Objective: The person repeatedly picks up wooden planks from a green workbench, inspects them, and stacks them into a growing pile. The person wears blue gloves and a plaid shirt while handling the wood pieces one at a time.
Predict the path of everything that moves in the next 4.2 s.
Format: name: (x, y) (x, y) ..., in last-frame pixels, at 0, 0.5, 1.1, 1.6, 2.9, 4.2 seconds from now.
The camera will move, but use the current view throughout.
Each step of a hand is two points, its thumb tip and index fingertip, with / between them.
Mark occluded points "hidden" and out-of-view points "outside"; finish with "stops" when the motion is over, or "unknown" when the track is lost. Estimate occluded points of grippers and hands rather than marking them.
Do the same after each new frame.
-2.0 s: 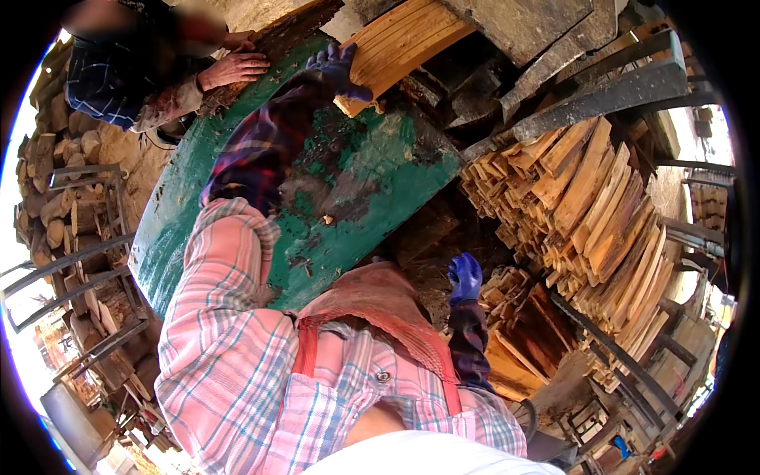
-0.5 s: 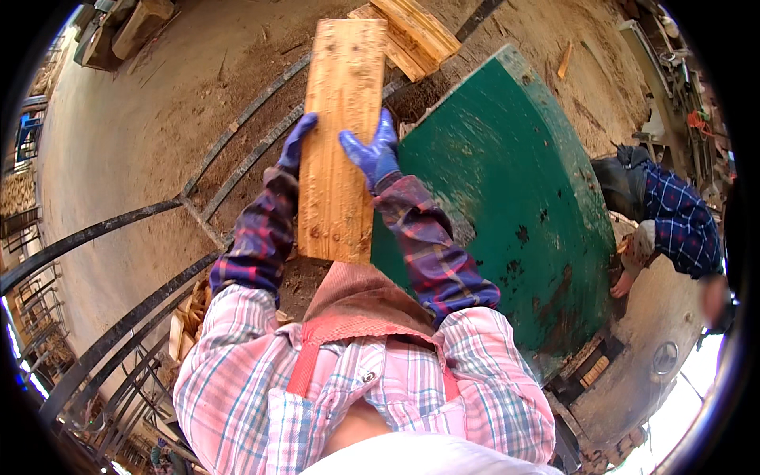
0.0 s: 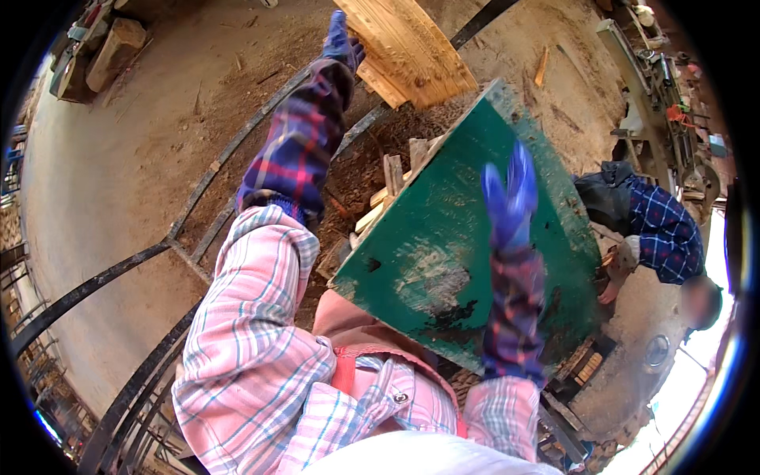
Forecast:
bundle of pale sawn planks: (410, 45) (409, 66) stops
left hand: (336, 15)/(354, 26) (342, 119)/(346, 114) (511, 320)/(517, 307) (499, 330)/(509, 307) (484, 371)/(477, 372) (583, 367)/(578, 365)
right hand: (488, 173)/(521, 148) (443, 286)/(478, 261) (498, 366)/(507, 371) (561, 370)/(558, 375) (500, 402)/(501, 399) (437, 436)/(439, 431)

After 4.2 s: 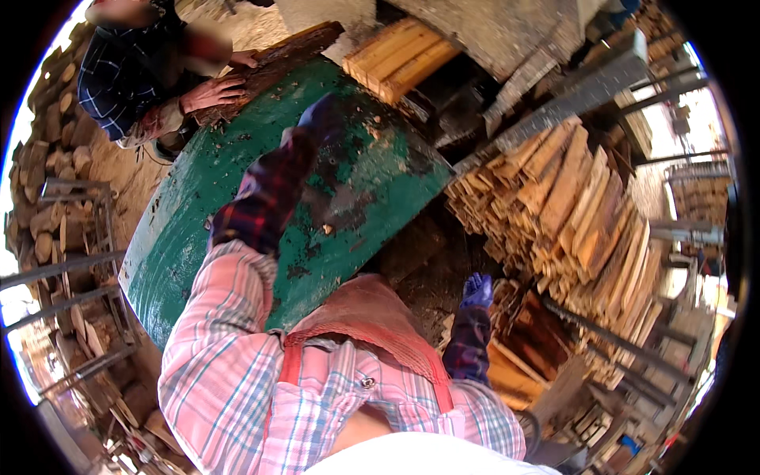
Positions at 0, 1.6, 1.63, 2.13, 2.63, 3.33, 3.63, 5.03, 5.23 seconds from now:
bundle of pale sawn planks: (398, 57) (398, 57) (398, 57) (403, 78) (409, 122) (282, 249) (142, 339) (132, 322) (132, 322)
left hand: (329, 95)/(338, 99) (380, 283)/(383, 266) (378, 284)/(381, 267) (383, 182)/(362, 123) (381, 166)/(368, 111) (256, 344)/(226, 300) (198, 399)/(161, 386) (294, 252)/(266, 228) (290, 262)/(261, 231)
right hand: (489, 278)/(483, 274) (502, 358)/(506, 356) (515, 362)/(517, 359) (497, 313)/(495, 308) (450, 269)/(451, 264) (270, 276)/(308, 252) (170, 357)/(176, 326) (479, 165)/(483, 164) (481, 144)/(487, 150)

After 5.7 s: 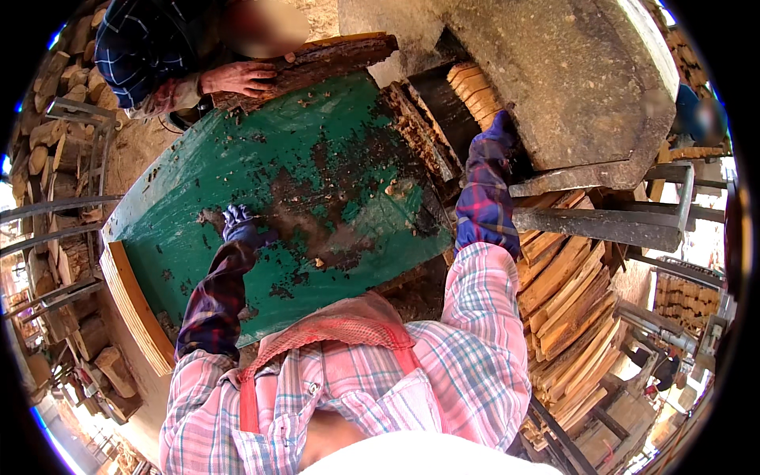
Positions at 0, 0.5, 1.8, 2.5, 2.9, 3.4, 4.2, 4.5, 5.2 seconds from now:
bundle of pale sawn planks: (475, 93) (475, 93) (475, 93) (475, 93) (475, 93) (475, 93) (475, 93) (475, 93) (367, 189)
reddish bark-edged slab: hidden hidden (370, 271) (433, 326) (344, 302) hidden hidden hidden hidden
thin reddish offcut: hidden hidden hidden (330, 136) (330, 136) (314, 184) (458, 402) hidden hidden
left hand: (272, 239)/(249, 212) (267, 238)/(257, 221) (337, 306)/(351, 317) (297, 253)/(305, 251) (307, 239)/(313, 223) (282, 226)/(274, 189) (332, 267)/(336, 258) (355, 210)/(341, 159) (337, 204)/(340, 191)
right hand: (497, 114)/(506, 124) (487, 115)/(494, 125) (363, 296)/(369, 287) (408, 360)/(417, 356) (362, 288)/(361, 281) (363, 302)/(367, 292) (451, 383)/(449, 374) (455, 360)/(454, 348) (403, 191)/(383, 180)

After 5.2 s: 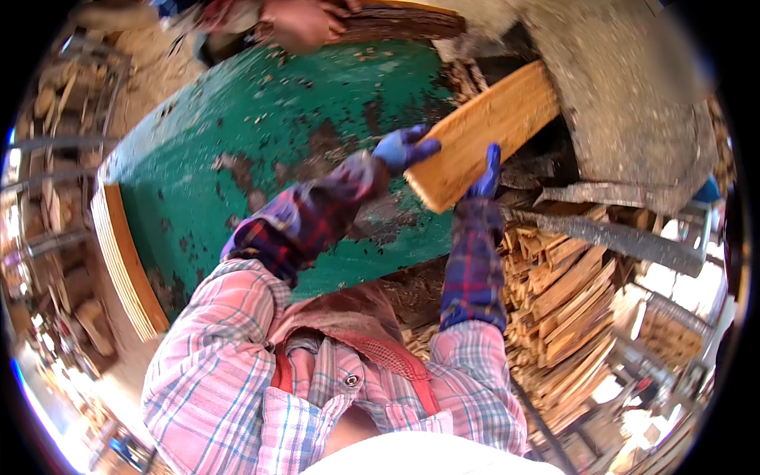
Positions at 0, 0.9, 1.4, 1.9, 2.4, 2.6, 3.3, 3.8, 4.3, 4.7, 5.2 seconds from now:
bundle of pale sawn planks: (125, 261) (125, 261) (136, 230) (148, 246) (160, 191) (160, 191) (160, 191) hidden hidden hidden hidden
bundle of pale sawn planks: (484, 133) (217, 176) (176, 181) (153, 202) (156, 165) (156, 165) hidden hidden hidden hidden hidden
left hand: (431, 146)/(428, 136) (161, 252)/(163, 242) (118, 225)/(127, 212) (123, 255)/(130, 242) (133, 186)/(136, 177) (161, 181)/(161, 162) (253, 203)/(239, 173) (340, 169)/(320, 146) (385, 174)/(356, 146) (395, 178)/(364, 149) (517, 112)/(514, 103)
right hand: (492, 147)/(466, 135) (198, 174)/(212, 169) (135, 186)/(144, 175) (107, 210)/(113, 187) (188, 207)/(186, 184) (274, 222)/(286, 206) (295, 238)/(306, 215) (566, 161)/(561, 159) (593, 133)/(598, 142) (586, 139)/(581, 138) (573, 135)/(567, 135)

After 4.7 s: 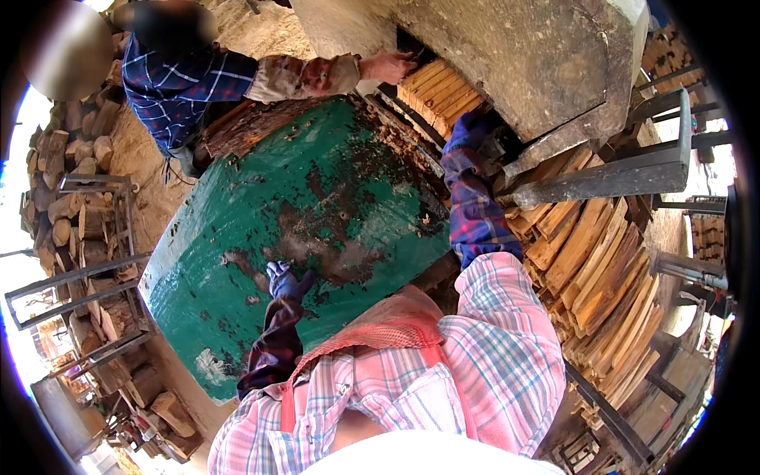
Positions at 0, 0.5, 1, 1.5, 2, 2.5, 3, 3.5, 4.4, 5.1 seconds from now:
bundle of pale sawn planks: (439, 95) (439, 95) (439, 95) (439, 95) (439, 95) (439, 95) (439, 95) (439, 95) (386, 126) (360, 178)
narrow bark-edged strip: hidden hidden (464, 125) (462, 127) (451, 159) (544, 326) hidden hidden hidden hidden
thin pale bark-edged board: hidden hidden (403, 72) (403, 74) (402, 75) (386, 87) (313, 171) (403, 316) hidden hidden
left hand: (313, 277)/(284, 265) (368, 163)/(368, 152) (386, 88)/(394, 93) (382, 96)/(386, 105) (373, 103)/(378, 111) (353, 109)/(359, 115) (264, 234)/(271, 231) (311, 328)/(310, 311) (353, 202)/(324, 138) (321, 287)/(286, 241)
right hand: (478, 115)/(477, 114) (451, 130)/(451, 130) (434, 143)/(435, 147) (426, 140)/(430, 148) (419, 188)/(420, 185) (504, 350)/(500, 349) (429, 250)/(425, 244) (406, 354)/(414, 342) (414, 312)/(410, 307) (355, 203)/(375, 184)

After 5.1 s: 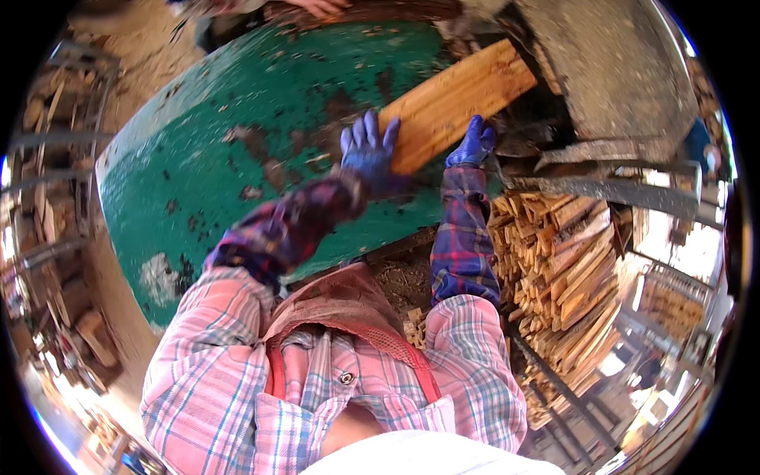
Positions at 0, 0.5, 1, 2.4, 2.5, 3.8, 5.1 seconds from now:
bundle of pale sawn planks: (457, 104) (252, 166) (141, 259) hidden hidden hidden hidden
dark reddish slab: hidden hidden hidden hidden hidden (585, 119) (554, 140)
left hand: (403, 179)/(396, 120) (161, 221)/(146, 227) (92, 268)/(99, 249) (373, 145)/(353, 118) (381, 148)/(359, 119) (397, 161)/(364, 127) (514, 59)/(518, 61)
right hand: (466, 119)/(480, 114) (225, 182)/(228, 154) (102, 262)/(86, 228) (534, 146)/(539, 142) (541, 144)/(546, 139) (575, 101)/(570, 112) (522, 169)/(510, 168)

